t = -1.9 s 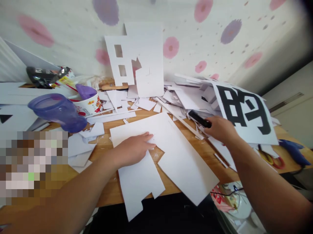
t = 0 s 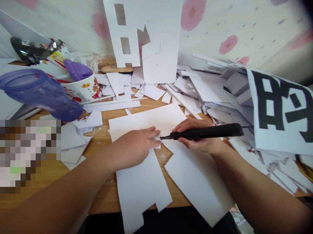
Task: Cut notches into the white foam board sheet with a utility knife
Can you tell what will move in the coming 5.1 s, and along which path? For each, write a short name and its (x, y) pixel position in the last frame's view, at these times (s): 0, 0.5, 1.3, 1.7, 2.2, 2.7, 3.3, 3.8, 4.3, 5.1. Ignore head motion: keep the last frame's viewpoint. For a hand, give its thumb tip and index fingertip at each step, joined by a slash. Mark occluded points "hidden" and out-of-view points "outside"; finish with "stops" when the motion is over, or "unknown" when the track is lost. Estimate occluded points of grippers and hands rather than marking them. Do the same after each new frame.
black utility knife: (203, 133) (202, 131) (195, 115) (193, 113) (190, 114) (191, 113) (193, 111) (195, 110) (196, 111) (221, 110)
left hand: (145, 145)/(160, 145) (146, 146)/(160, 145) (145, 146)/(160, 145) (144, 146)/(160, 144) (145, 145)/(159, 145) (143, 145)/(160, 144) (145, 146)/(159, 143) (144, 146)/(160, 144) (148, 145)/(161, 145) (157, 146)/(165, 143)
right hand: (178, 141)/(177, 134) (177, 141)/(177, 132) (184, 115)/(184, 113) (181, 114)/(181, 110) (179, 115)/(180, 111) (177, 116)/(180, 112) (180, 114)/(184, 110) (183, 111)/(186, 109) (184, 112)/(187, 110) (194, 113)/(201, 111)

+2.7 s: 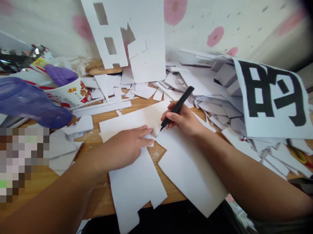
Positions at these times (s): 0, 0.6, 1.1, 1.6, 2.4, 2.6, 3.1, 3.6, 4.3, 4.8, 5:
black utility knife: (177, 108) (180, 106) (182, 105) (183, 106) (205, 103) (212, 120) (201, 134) (198, 135) (205, 140) (210, 143) (211, 142)
left hand: (136, 145)/(153, 142) (138, 146)/(153, 142) (137, 146)/(154, 142) (141, 145)/(154, 143) (149, 145)/(158, 141) (151, 146)/(159, 142) (151, 146)/(159, 140) (152, 146)/(160, 140) (151, 143)/(160, 139) (151, 143)/(160, 139) (151, 143)/(164, 140)
right hand: (165, 113)/(170, 108) (169, 110)/(174, 106) (172, 108)/(176, 105) (173, 108)/(177, 106) (182, 108)/(189, 105) (184, 126)/(191, 118) (178, 133)/(182, 128) (175, 133)/(179, 130) (180, 138)/(184, 135) (184, 139)/(188, 137) (184, 140)/(188, 137)

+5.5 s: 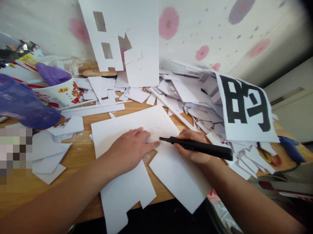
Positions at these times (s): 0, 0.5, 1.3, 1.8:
black utility knife: (197, 146) (201, 148) (211, 145) (203, 133)
long thin white foam strip: (173, 109) (173, 109) (173, 109) (160, 120)
left hand: (144, 146)/(159, 143) (143, 145)/(158, 143) (127, 126)/(126, 114) (127, 125)/(125, 113)
right hand: (175, 144)/(178, 143) (179, 146)/(182, 145) (204, 135)/(197, 129) (190, 158)/(184, 146)

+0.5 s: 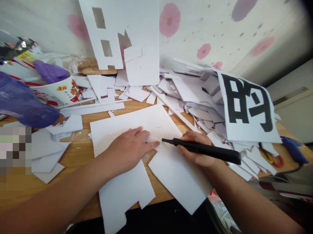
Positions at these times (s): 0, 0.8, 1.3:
black utility knife: (202, 149) (212, 145) (204, 133)
long thin white foam strip: (173, 109) (173, 109) (160, 120)
left hand: (142, 145)/(158, 143) (126, 125)/(126, 113) (126, 124)/(125, 112)
right hand: (179, 146)/(182, 145) (205, 135)/(198, 129) (190, 158)/(184, 146)

